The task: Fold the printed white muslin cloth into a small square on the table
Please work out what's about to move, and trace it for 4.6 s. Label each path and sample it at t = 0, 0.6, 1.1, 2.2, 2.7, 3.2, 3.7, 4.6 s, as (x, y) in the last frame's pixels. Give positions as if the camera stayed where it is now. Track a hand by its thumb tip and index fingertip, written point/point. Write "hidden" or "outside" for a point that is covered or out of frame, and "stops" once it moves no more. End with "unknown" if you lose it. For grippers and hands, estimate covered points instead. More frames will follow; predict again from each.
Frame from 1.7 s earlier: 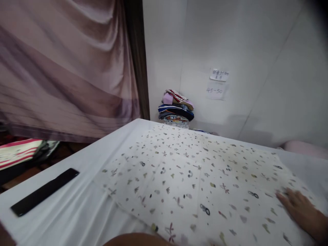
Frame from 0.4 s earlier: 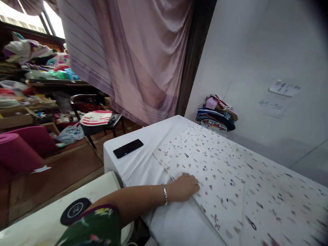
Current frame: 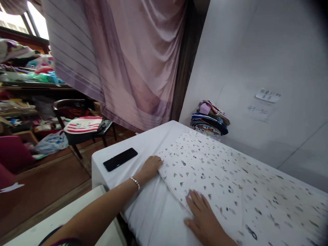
printed white muslin cloth: (236, 183) (231, 184) (230, 186) (218, 178) (215, 175) (213, 176) (215, 175) (228, 183)
left hand: (159, 166)/(162, 168) (142, 163)/(149, 165) (144, 163)/(147, 160) (149, 160)/(148, 166) (146, 161)/(144, 166) (145, 162)/(144, 167) (145, 161)/(144, 167) (141, 159)/(142, 165)
right hand: (187, 219)/(185, 198) (168, 191)/(162, 184) (165, 188)/(160, 181) (150, 166)/(148, 162) (149, 162)/(146, 162) (147, 163)/(145, 164) (147, 164)/(144, 164) (165, 196)/(161, 190)

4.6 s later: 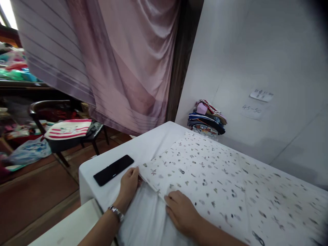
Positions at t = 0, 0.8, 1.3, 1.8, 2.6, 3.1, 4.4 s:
printed white muslin cloth: (233, 188) (241, 191) (243, 190) (251, 198) (286, 221) (286, 218) outside
left hand: (140, 167)/(140, 174) (141, 168)/(142, 173) (141, 167)/(141, 173) (142, 165)/(142, 170) (265, 244)/(262, 239) outside outside
right hand: (168, 209)/(163, 203) (174, 204)/(174, 212) (172, 211)/(171, 212) (173, 220)/(172, 194) (260, 216)/(252, 218) (255, 231)/(247, 222) unknown

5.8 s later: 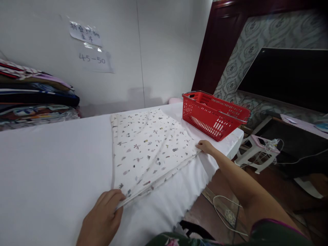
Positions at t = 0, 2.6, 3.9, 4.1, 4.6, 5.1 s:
printed white muslin cloth: (149, 145) (74, 53) (90, 162) (91, 165) (90, 162) (87, 163)
right hand: (197, 145)/(198, 147) (159, 52)/(161, 45) (151, 172)/(149, 170) (151, 172)/(150, 170) (114, 194)/(110, 196) (110, 193)/(107, 194)

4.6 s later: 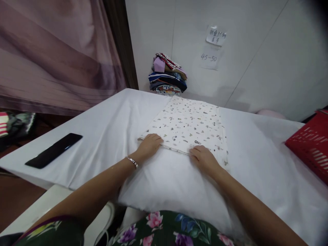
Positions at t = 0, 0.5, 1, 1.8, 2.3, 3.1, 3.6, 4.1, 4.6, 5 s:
left hand: (160, 144)/(164, 144) (170, 145)/(172, 145) (170, 145)/(172, 146) (172, 145)/(173, 146) (172, 145)/(169, 149) (171, 143)/(171, 146) (170, 148)/(171, 149) (167, 147)/(172, 147) (167, 150)/(169, 151) (161, 147)/(166, 146)
right hand: (193, 156)/(189, 155) (192, 153)/(188, 152) (192, 154)/(189, 154) (191, 155)/(188, 152) (192, 153)/(188, 154) (193, 150)/(189, 149) (193, 157)/(189, 153) (200, 154)/(191, 149) (198, 160)/(190, 156) (188, 156)/(182, 153)

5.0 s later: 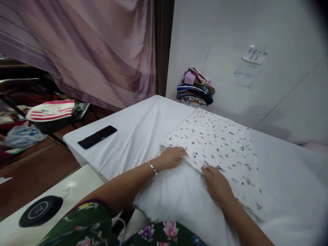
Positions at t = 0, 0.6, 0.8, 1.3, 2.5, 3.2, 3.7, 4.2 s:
printed white muslin cloth: (215, 145) (216, 143) (216, 143) (216, 144) (213, 143) (210, 139) (209, 139) (201, 141)
left hand: (181, 157)/(186, 157) (162, 144)/(165, 141) (161, 142)/(163, 142) (160, 143)/(161, 142) (166, 147)/(168, 149) (169, 146)/(176, 150) (166, 140)/(172, 141) (156, 133)/(160, 133)
right hand: (207, 175)/(201, 170) (208, 175)/(201, 169) (206, 175)/(201, 169) (207, 174)/(201, 168) (197, 168)/(191, 163) (198, 168)/(193, 160) (236, 194)/(227, 185) (210, 195)/(203, 188)

